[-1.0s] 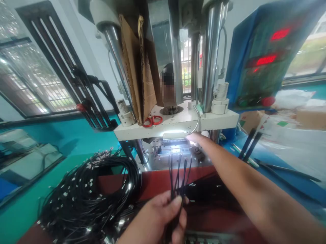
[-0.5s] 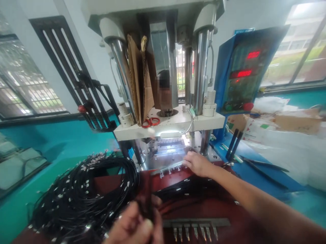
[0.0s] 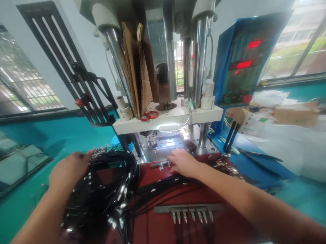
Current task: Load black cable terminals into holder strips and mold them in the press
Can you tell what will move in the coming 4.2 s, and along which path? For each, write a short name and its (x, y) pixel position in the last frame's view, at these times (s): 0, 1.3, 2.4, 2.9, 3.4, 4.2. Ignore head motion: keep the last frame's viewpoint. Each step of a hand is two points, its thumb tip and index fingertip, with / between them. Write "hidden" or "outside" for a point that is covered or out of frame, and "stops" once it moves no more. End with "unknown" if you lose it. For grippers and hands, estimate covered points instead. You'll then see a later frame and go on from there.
metal holder strip with black cables: (189, 209) (188, 205) (171, 136) stops
small white plastic runner: (166, 165) outside hidden hidden hidden hidden
right hand: (172, 170)/(172, 162) outside (181, 129)/(183, 127) (181, 129)/(182, 127) (181, 130)/(182, 130) (183, 142)/(179, 142)

